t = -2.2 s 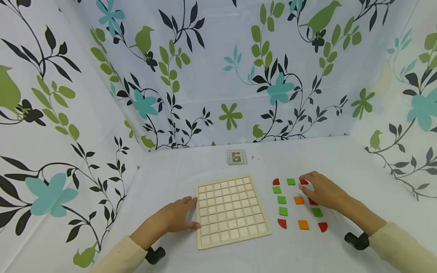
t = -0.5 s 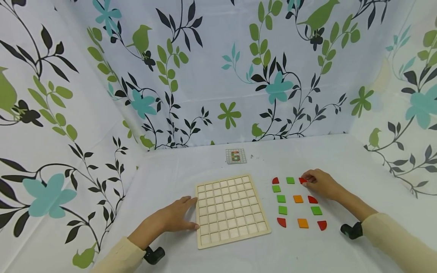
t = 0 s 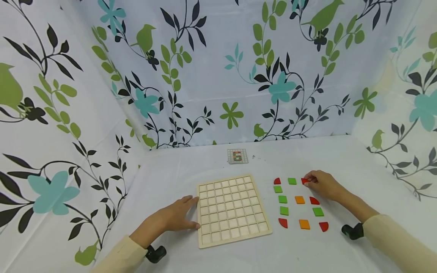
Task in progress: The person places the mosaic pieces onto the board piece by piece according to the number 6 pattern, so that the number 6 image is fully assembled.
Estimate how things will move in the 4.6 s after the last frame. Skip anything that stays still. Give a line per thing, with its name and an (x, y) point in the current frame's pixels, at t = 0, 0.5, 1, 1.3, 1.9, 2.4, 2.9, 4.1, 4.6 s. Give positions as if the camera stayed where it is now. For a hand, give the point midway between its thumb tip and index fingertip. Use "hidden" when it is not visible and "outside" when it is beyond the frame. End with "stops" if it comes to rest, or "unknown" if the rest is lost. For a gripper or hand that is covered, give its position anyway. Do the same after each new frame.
red quarter-circle tile: (305, 180) (302, 179) (291, 177) (282, 177) (261, 179) (246, 182) (237, 185) (234, 188) (234, 188)
right hand: (301, 183) (298, 181) (286, 178) (277, 178) (257, 179) (242, 183) (233, 186) (229, 190) (228, 189)

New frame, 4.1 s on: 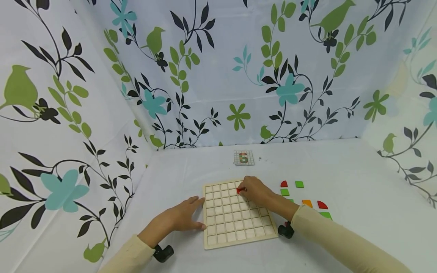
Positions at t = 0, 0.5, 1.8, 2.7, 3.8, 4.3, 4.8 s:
green square tile: (299, 184) (299, 184) (299, 184) (299, 184) (299, 184) (290, 181) (276, 180)
right hand: (235, 192) (234, 191) (291, 172) (295, 184) (294, 184) (285, 181) (271, 178)

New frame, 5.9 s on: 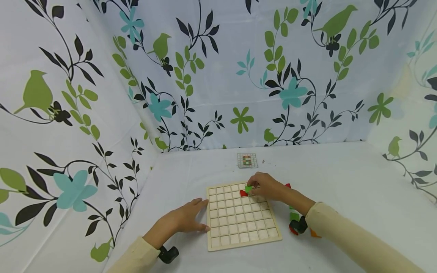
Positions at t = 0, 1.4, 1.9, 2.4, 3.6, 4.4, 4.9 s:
green square tile: (249, 190) (236, 194) stops
right hand: (245, 188) (234, 195) (232, 195) (232, 196) (258, 175) (283, 181) (283, 185)

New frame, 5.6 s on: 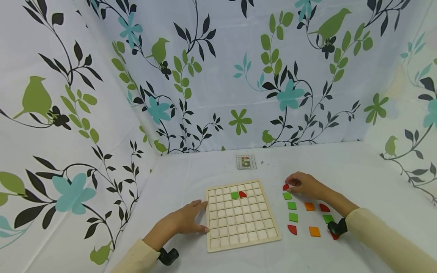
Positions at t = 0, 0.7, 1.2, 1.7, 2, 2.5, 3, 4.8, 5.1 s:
red quarter-circle tile: (286, 187) (285, 186) (279, 185) (265, 185) (256, 186) (241, 189) (231, 193) (227, 197) (227, 197)
right hand: (282, 187) (281, 186) (275, 185) (262, 185) (253, 186) (238, 189) (228, 193) (224, 198) (224, 198)

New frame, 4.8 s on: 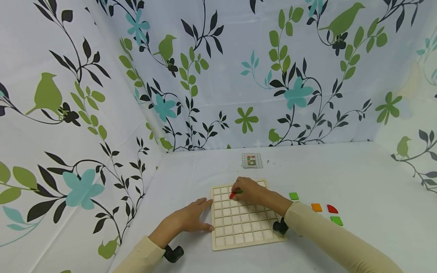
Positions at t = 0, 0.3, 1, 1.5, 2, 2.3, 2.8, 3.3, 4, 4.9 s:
green square tile: (294, 196) (294, 196) (294, 196) (294, 196) (294, 196) (294, 196) (294, 196) (294, 196) (293, 196) (275, 191)
right hand: (229, 196) (229, 196) (239, 190) (260, 182) (281, 187) (288, 191) (289, 194) (289, 195) (288, 195) (271, 191)

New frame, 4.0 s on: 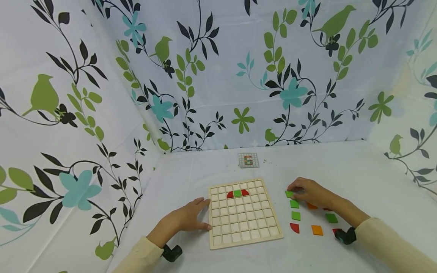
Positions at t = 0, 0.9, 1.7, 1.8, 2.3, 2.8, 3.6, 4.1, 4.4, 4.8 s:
green square tile: (290, 194) (271, 190) (249, 194) (245, 194) (236, 200) (234, 201) stops
right hand: (284, 194) (268, 190) (245, 194) (242, 194) (232, 200) (230, 201) (226, 202) (227, 204) (230, 202) (251, 189)

